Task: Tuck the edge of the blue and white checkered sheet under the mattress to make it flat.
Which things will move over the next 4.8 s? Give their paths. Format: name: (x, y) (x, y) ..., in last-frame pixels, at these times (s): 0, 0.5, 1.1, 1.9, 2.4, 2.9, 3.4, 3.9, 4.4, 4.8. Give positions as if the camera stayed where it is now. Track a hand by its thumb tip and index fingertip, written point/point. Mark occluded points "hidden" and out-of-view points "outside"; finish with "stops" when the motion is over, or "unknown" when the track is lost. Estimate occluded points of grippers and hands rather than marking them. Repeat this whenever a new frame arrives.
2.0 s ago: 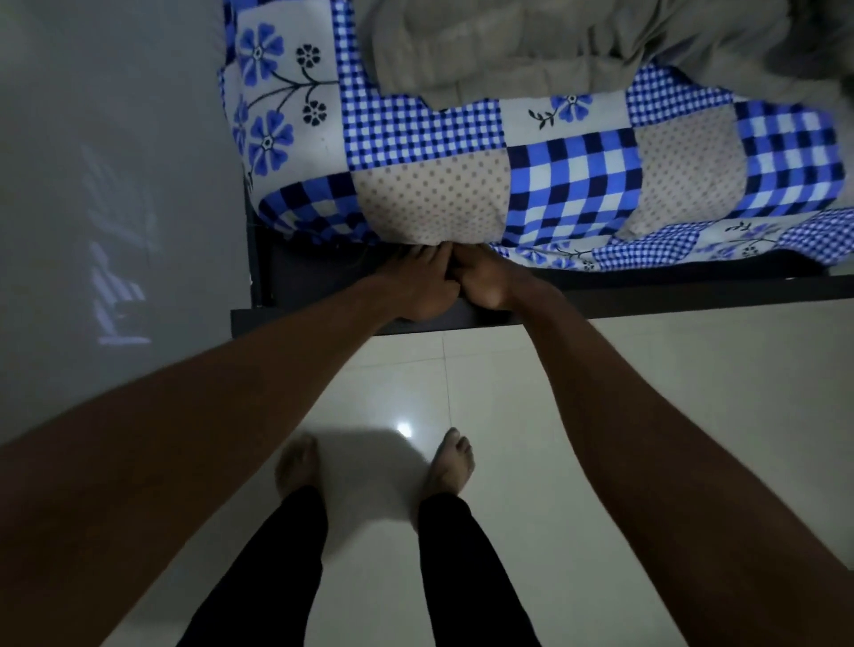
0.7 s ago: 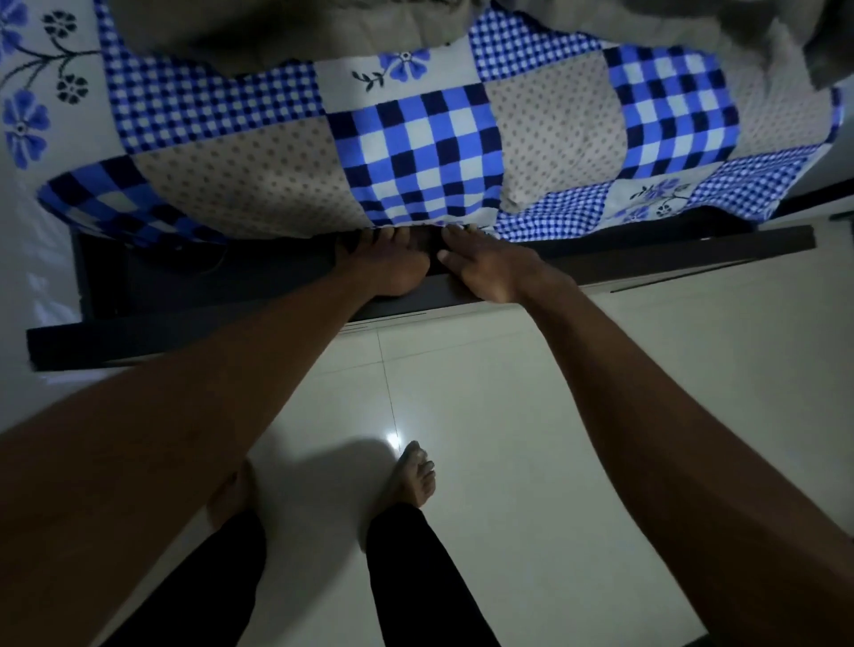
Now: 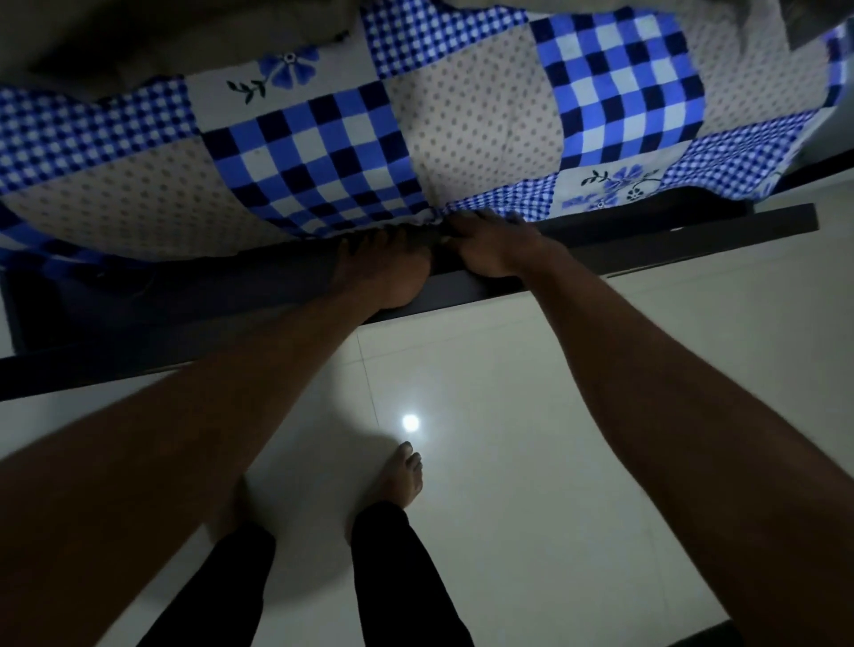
blue and white checkered bedsheet: (427, 140) (450, 134) (458, 131) (503, 134) (615, 108) (660, 97) (661, 99) (635, 112) (682, 77) (682, 81)
left hand: (415, 257)/(400, 235) (457, 240)/(430, 218) (476, 246)/(459, 226) (629, 221)/(619, 204) (711, 201)/(689, 218) (782, 182)/(720, 173) (791, 188)/(760, 194) (723, 212)/(692, 236) (775, 184)/(730, 206) (776, 184)/(724, 153)
right hand: (442, 238)/(447, 215) (469, 239)/(457, 218) (532, 226)/(528, 206) (622, 219)/(608, 198) (805, 185)/(793, 181) (774, 169)/(764, 177) (734, 196)/(698, 174) (760, 192)/(723, 185) (751, 188)/(726, 192) (721, 204)/(707, 193)

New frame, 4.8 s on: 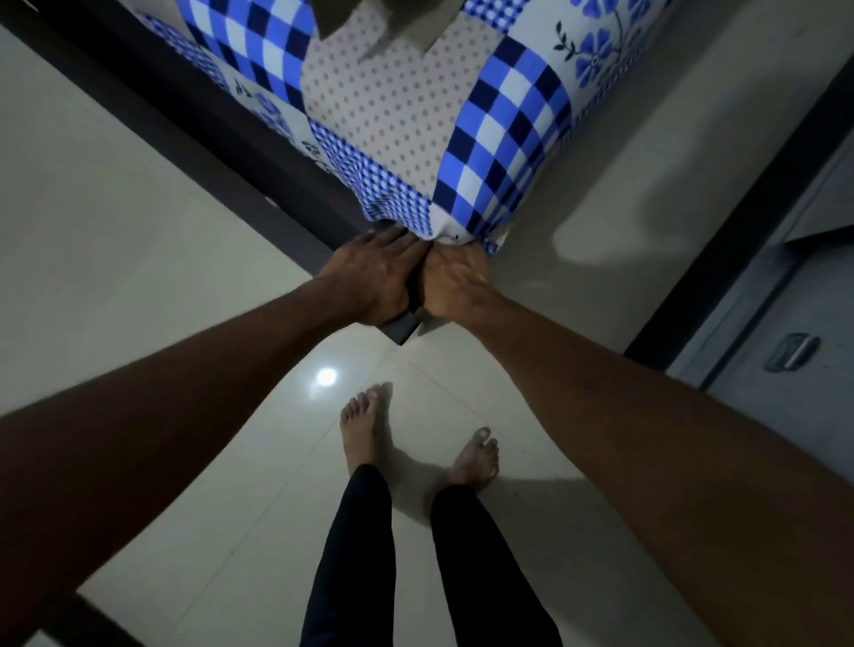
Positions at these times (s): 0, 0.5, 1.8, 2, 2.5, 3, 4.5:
blue and white checkered bedsheet: (400, 107) (404, 114) (422, 125) (418, 111) (410, 121) (406, 115) (454, 93)
left hand: (415, 284)/(427, 231) (421, 290)/(427, 235) (465, 294)/(444, 298) (434, 272)/(428, 265) (432, 293)/(448, 255) (399, 289)/(399, 275) (539, 281)/(526, 209)
right hand: (421, 293)/(432, 280) (483, 282)/(489, 257) (497, 294)/(473, 246) (490, 294)/(478, 256) (470, 291)/(456, 261) (416, 284)/(420, 246) (561, 231)/(544, 207)

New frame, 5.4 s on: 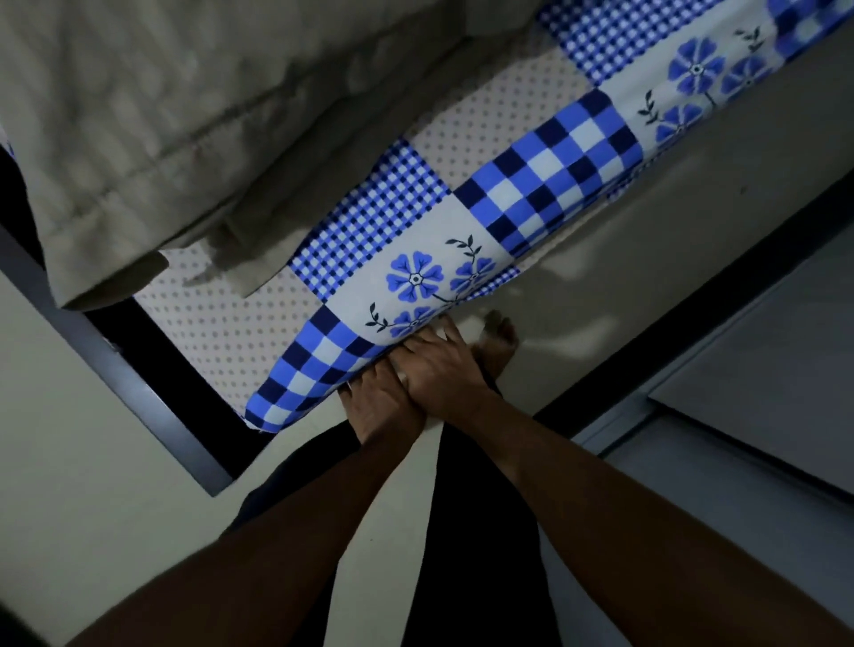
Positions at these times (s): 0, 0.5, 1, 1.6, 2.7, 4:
blue and white checkered bedsheet: (427, 227) (421, 220) (412, 217) (417, 212) (419, 207) (472, 163)
left hand: (412, 392)/(388, 377) (400, 397)/(375, 359) (418, 397)/(391, 348) (437, 393)/(424, 333) (509, 365)/(484, 296) (572, 292)/(544, 225)
right hand: (403, 367)/(396, 351) (397, 383)/(393, 328) (422, 375)/(392, 337) (441, 349)/(419, 313) (472, 312)/(467, 269) (606, 230)/(589, 209)

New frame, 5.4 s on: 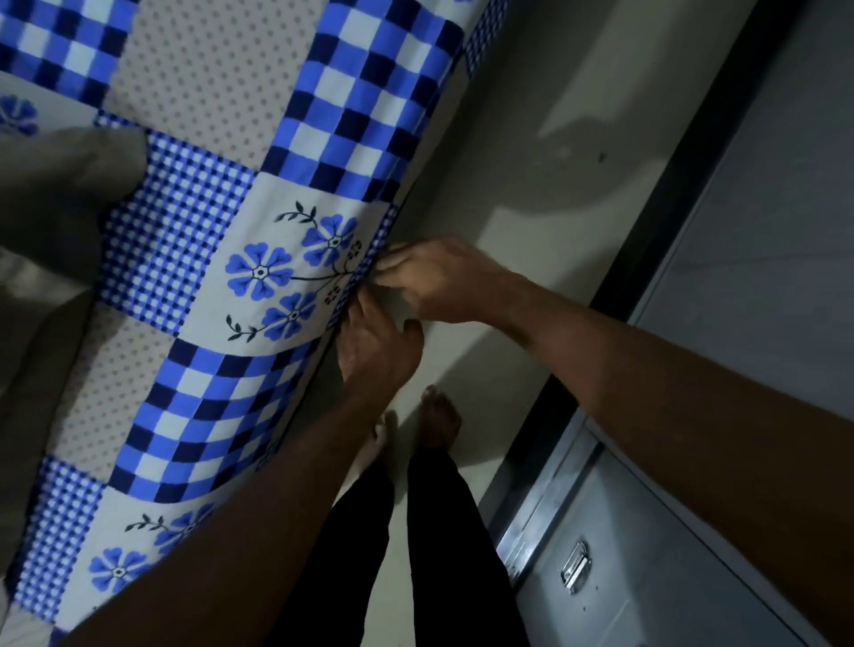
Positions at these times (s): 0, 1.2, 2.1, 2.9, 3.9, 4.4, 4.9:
blue and white checkered bedsheet: (213, 253) outside outside outside outside outside outside
left hand: (412, 322)/(361, 282) (554, 83)/(514, 25) outside outside unknown
right hand: (409, 291)/(382, 281) (510, 22)/(498, 21) outside outside outside outside outside

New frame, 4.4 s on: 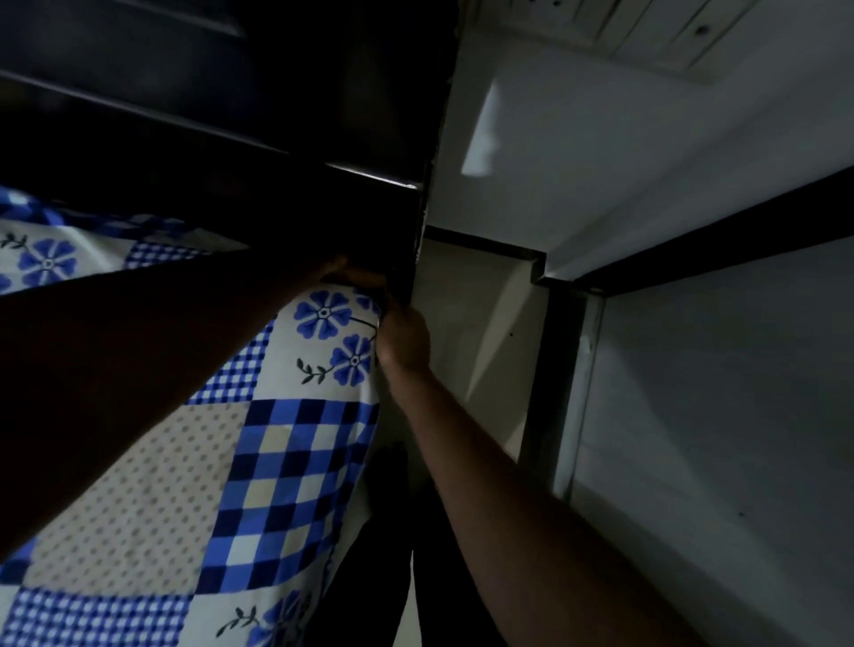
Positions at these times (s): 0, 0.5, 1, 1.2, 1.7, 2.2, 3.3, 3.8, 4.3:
blue and white checkered bedsheet: (200, 460) (178, 448) outside outside outside outside stops
right hand: (392, 304)/(381, 309) (370, 314)/(380, 278) (219, 317)/(246, 294) (158, 349)/(177, 312) (146, 466)/(156, 426) outside outside outside outside

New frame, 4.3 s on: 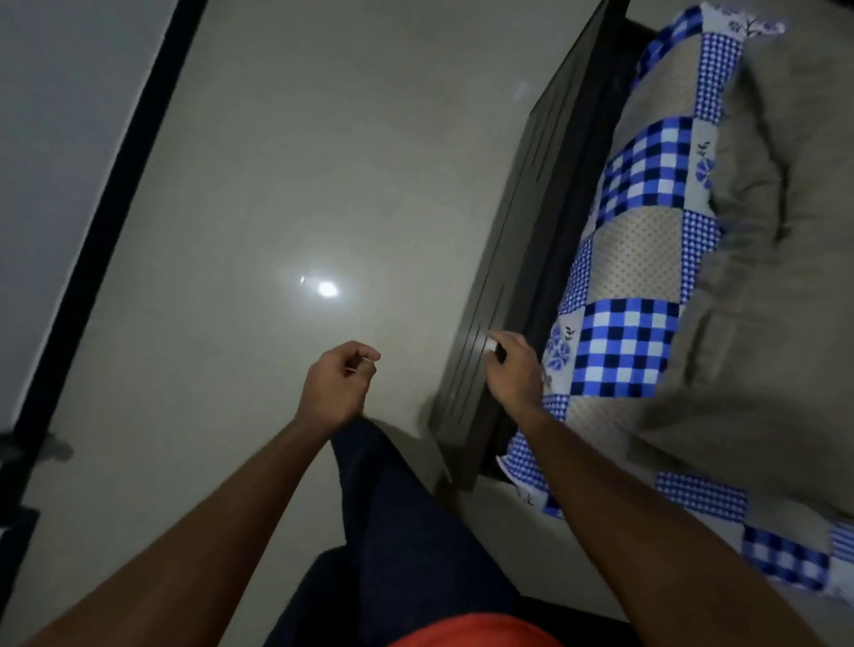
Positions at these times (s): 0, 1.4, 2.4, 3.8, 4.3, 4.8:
blue and white checkered bedsheet: (627, 327) (627, 327) (764, 186) (674, 223) (677, 229) (680, 228)
left hand: (366, 362)/(380, 359) outside outside/(815, 18) (736, 31)/(725, 68) (742, 42)/(717, 65) (794, 63)/(784, 86)
right hand: (491, 354)/(490, 335) outside (766, 6)/(736, 47) (719, 30)/(701, 51) (713, 40)/(688, 58) (774, 48)/(752, 65)

